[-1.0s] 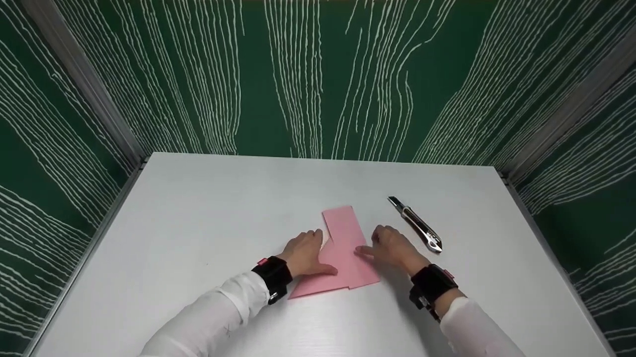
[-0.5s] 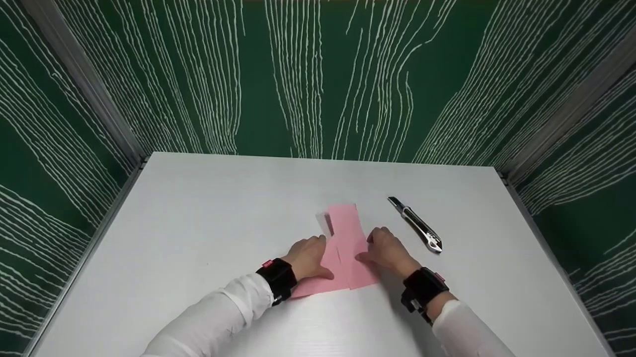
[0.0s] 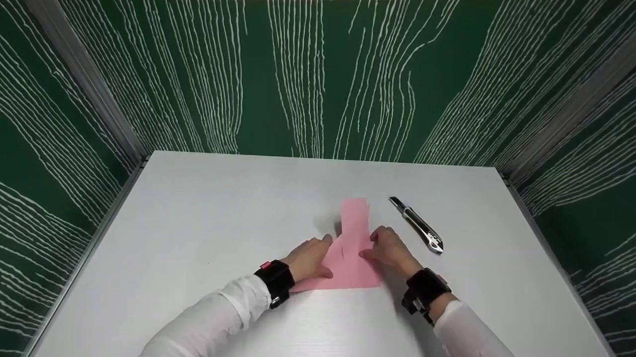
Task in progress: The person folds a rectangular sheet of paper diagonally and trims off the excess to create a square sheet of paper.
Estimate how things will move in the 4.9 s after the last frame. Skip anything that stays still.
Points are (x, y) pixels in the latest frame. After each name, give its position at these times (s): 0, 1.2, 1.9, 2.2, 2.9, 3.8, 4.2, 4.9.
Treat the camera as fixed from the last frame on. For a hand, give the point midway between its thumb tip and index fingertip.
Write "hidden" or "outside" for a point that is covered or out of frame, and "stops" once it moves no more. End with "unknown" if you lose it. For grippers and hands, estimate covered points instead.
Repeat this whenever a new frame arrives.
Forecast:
pink square paper sheet with diagonal fold: (331, 264) (324, 250) (318, 239) (317, 237) (314, 244) (314, 239) (313, 238) (305, 230)
narrow pink paper strip: (358, 243) (355, 231) (381, 230) (383, 228) (374, 227) stops
left hand: (345, 260) (334, 239) (316, 232) (313, 228) (314, 236) (314, 248) (312, 242) (294, 216)
right hand: (379, 246) (380, 235) (406, 220) (406, 217) (362, 239) (359, 237) (341, 251) (335, 250)

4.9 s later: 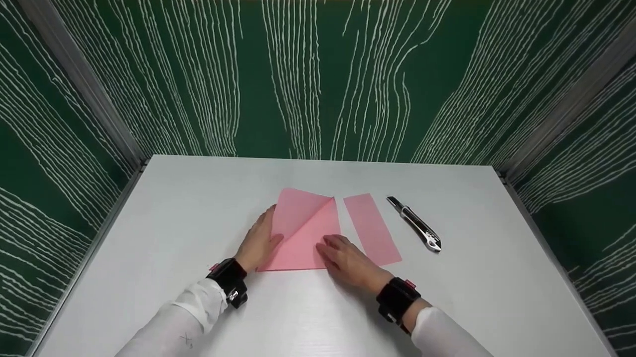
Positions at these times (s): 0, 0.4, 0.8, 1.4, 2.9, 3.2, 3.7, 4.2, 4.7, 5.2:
left hand: (292, 217) (289, 219) (303, 237) (312, 240) (304, 246) (303, 245) (302, 238) (302, 235) stops
right hand: (333, 250) (332, 250) (330, 247) (329, 233) (337, 225) (337, 224) (333, 226) stops

